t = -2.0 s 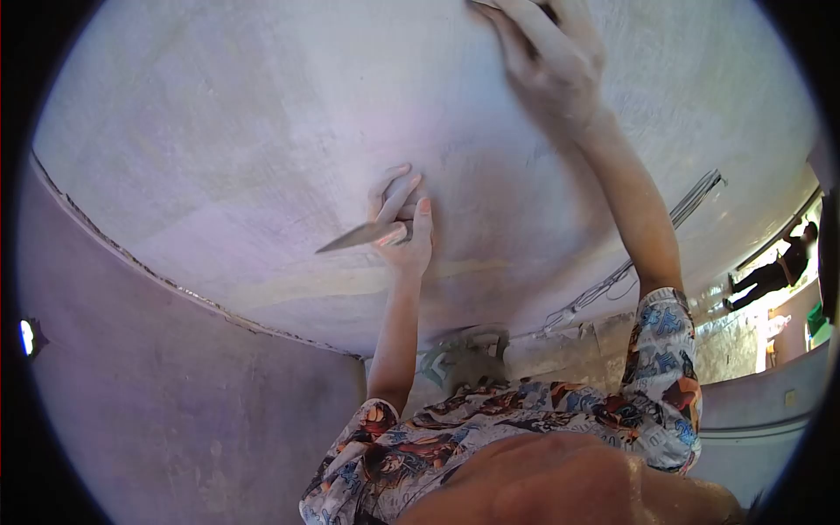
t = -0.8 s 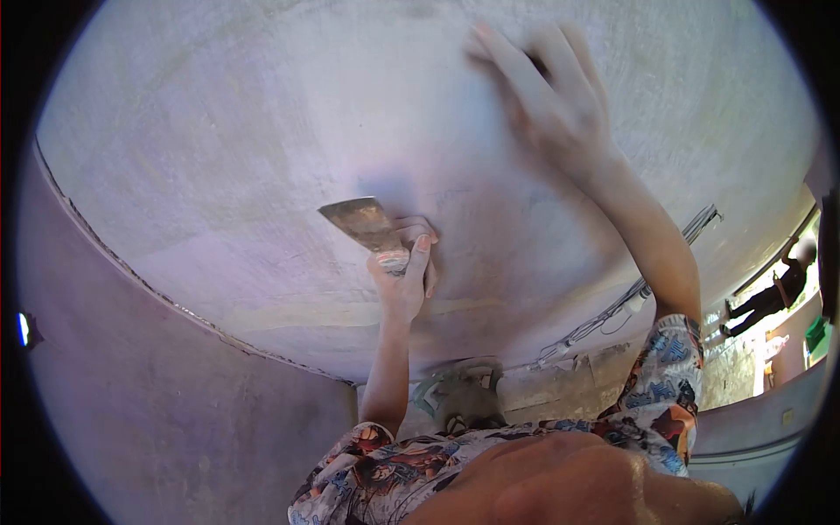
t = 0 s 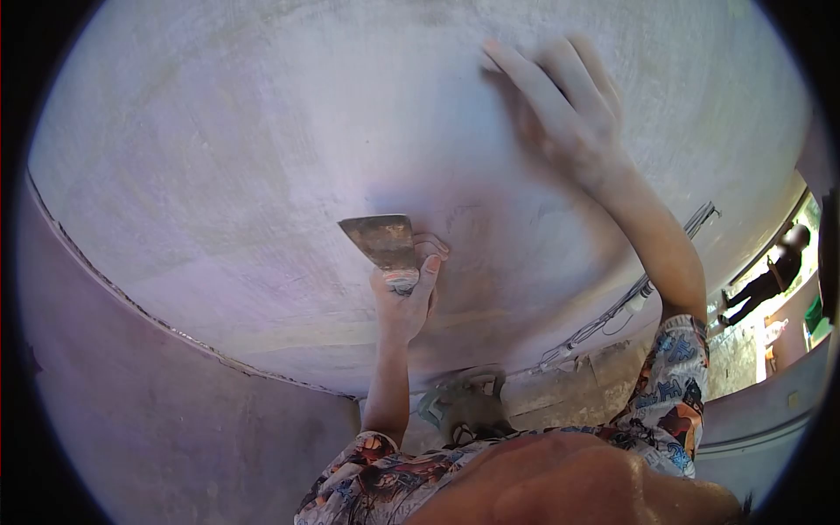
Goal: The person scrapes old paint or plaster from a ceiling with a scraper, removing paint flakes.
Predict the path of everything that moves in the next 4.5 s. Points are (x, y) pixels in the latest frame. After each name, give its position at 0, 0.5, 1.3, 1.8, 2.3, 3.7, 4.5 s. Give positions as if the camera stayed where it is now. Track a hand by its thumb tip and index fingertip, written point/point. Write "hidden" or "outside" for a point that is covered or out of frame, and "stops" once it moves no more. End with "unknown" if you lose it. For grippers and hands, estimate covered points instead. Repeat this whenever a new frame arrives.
folded piece of sandpaper: (538, 68) (565, 59) (568, 61) (575, 74) (581, 86) (615, 92) hidden
right hand: (503, 77)/(498, 55) (524, 57)/(509, 35) (550, 63)/(517, 40) (502, 10)/outside (581, 89)/(574, 77) (603, 77)/(587, 64) (515, 69)/(485, 37)

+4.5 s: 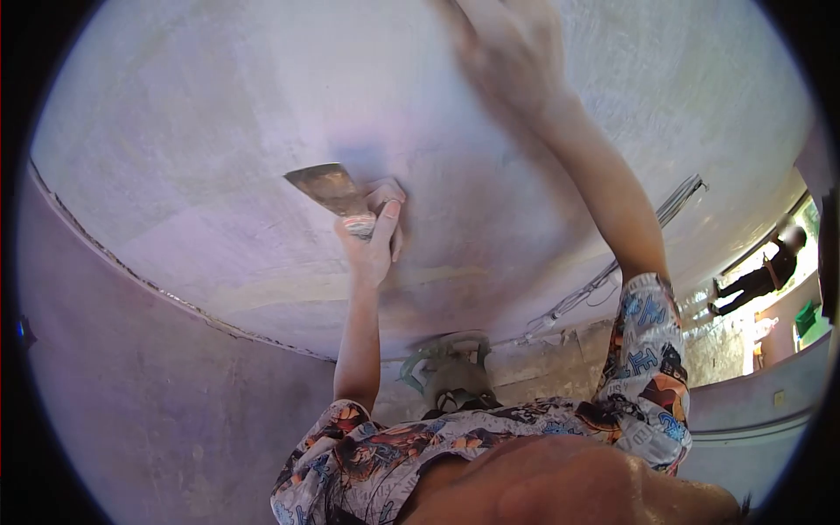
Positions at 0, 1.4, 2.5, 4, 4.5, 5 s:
metal scraper with wrapped handle: (345, 203) (439, 259) (593, 245) (483, 256) (480, 258) (441, 284)
folded piece of sandpaper: hidden (489, 340) (572, 313) (555, 247) (556, 252) (539, 258)
left hand: (393, 195)/(397, 197) (456, 281)/(456, 295) (474, 88)/(522, 50) (526, 263)/(512, 243) (529, 256)/(513, 245) (504, 274)/(491, 263)
right hand: (467, 15)/outside (489, 347)/(478, 343) (574, 305)/(565, 303) (569, 254)/(555, 225) (559, 261)/(552, 237) (542, 267)/(538, 228)

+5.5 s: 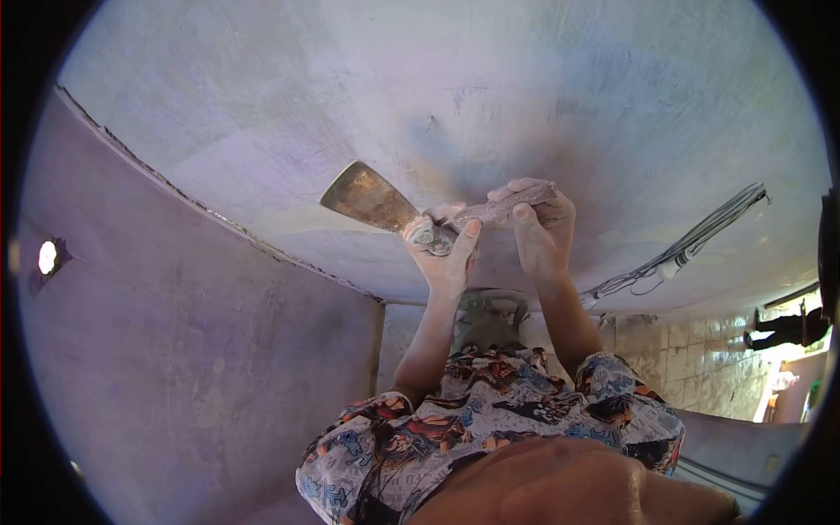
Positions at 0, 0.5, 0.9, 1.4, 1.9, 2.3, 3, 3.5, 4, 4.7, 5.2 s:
metal scraper with wrapped handle: (396, 215) (410, 200) (382, 159) (404, 132) (393, 132) (384, 132) (372, 139) (367, 137) (362, 139) (369, 136) (381, 135)
folded piece of sandpaper: (505, 205) (507, 195) (596, 89) (561, 23) (555, 21) (536, 41) (530, 28) (523, 12) outside outside (530, 56)
left hand: (469, 224)/(456, 211) (474, 209)/(468, 198) (446, 164)/(438, 143) (462, 143)/(457, 121) (439, 136)/(446, 128) (425, 135)/(435, 130) (417, 135)/(421, 133) stops
right hand: (515, 203)/(508, 186) (509, 203)/(504, 183) (577, 83)/(584, 56) (535, 11)/outside outside (519, 19)/outside (517, 10)/outside outside outside outside (519, 39)/(512, 27)

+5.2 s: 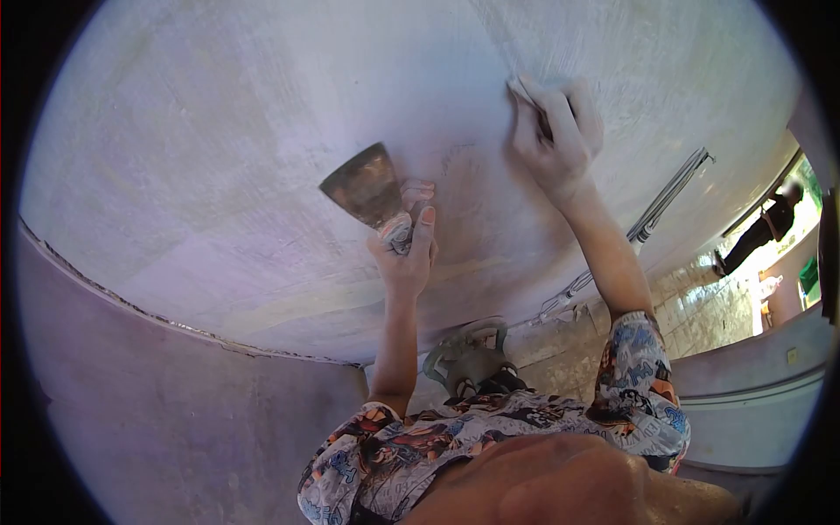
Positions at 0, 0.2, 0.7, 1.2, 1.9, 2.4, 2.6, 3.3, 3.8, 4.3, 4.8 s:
metal scraper with wrapped handle: (383, 213) (385, 219) (373, 213) (383, 271) (560, 190) (629, 175) (635, 177) (474, 283) (477, 282) (426, 289) (435, 294)
folded piece of sandpaper: (535, 112) (487, 36) (517, 135) (493, 278) (564, 243) (617, 230) (624, 233) (571, 274) (545, 255) (493, 284) (492, 307)
left hand: (419, 205)/(422, 198) (429, 219)/(420, 202) (414, 211)/(414, 202) (405, 279)/(422, 275) (406, 36)/(295, 3) outside (568, 108)/(553, 54) (511, 281)/(518, 281) (529, 281)/(511, 267) (466, 293)/(457, 290) (472, 303)/(463, 288)
right hand: (519, 95)/(519, 86) (472, 15)/(463, 5) (495, 116)/(498, 107) (475, 302)/(478, 268) (544, 255)/(539, 241) (614, 226)/(599, 214) (625, 233)/(603, 213) (578, 265)/(552, 256) (569, 238)/(555, 225) (509, 280)/(505, 266) (494, 302)/(478, 297)

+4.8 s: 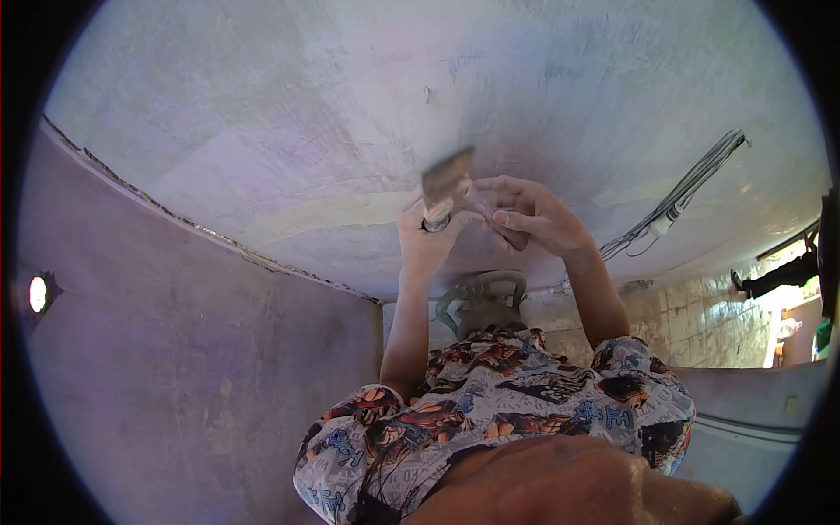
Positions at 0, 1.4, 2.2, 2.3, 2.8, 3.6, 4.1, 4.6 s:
metal scraper with wrapped handle: (442, 196) (366, 120) (390, 109) (392, 110) stops
folded piece of sandpaper: (496, 218) (547, 60) (524, 26) (549, 58) (533, 26) (544, 29) (541, 53) (534, 42)
left hand: (478, 212)/(471, 194) (393, 120)/(412, 158) (414, 107)/(416, 150) (417, 113)/(437, 113) (412, 116)/(431, 109) (414, 112)/(423, 145) (418, 114)/(436, 118) (418, 112)/(429, 135)
right hand: (498, 210)/(484, 204) (535, 49)/(537, 31) (516, 21)/outside (540, 51)/(540, 25) (533, 23)/outside (542, 21)/outside (534, 43)/(532, 20) (536, 38)/(523, 12)

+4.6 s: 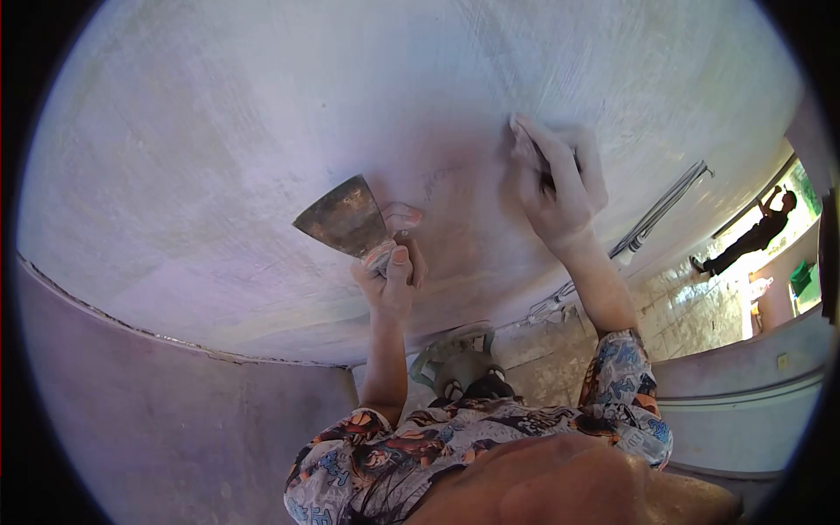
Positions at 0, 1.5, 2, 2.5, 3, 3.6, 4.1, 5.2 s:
metal scraper with wrapped handle: (369, 244) (371, 240) (362, 238) (333, 313) (492, 292) (558, 256) (582, 234) (563, 257)
folded piece of sandpaper: (532, 152) (525, 154) (526, 187) (545, 300) (522, 314) (561, 295) (578, 276) (559, 303)
left hand: (397, 249)/(407, 264) (400, 244)/(401, 273) (397, 244)/(396, 273) (361, 306)/(381, 288) (504, 315)/(504, 298) (533, 183)/(484, 139) outside (316, 16)/outside
right hand: (528, 141)/(524, 116) (521, 141)/(526, 119) (520, 174)/(519, 150) (539, 285)/(538, 281) (509, 336)/(493, 297) (549, 308)/(543, 281) (571, 290)/(564, 260) (550, 314)/(545, 278)

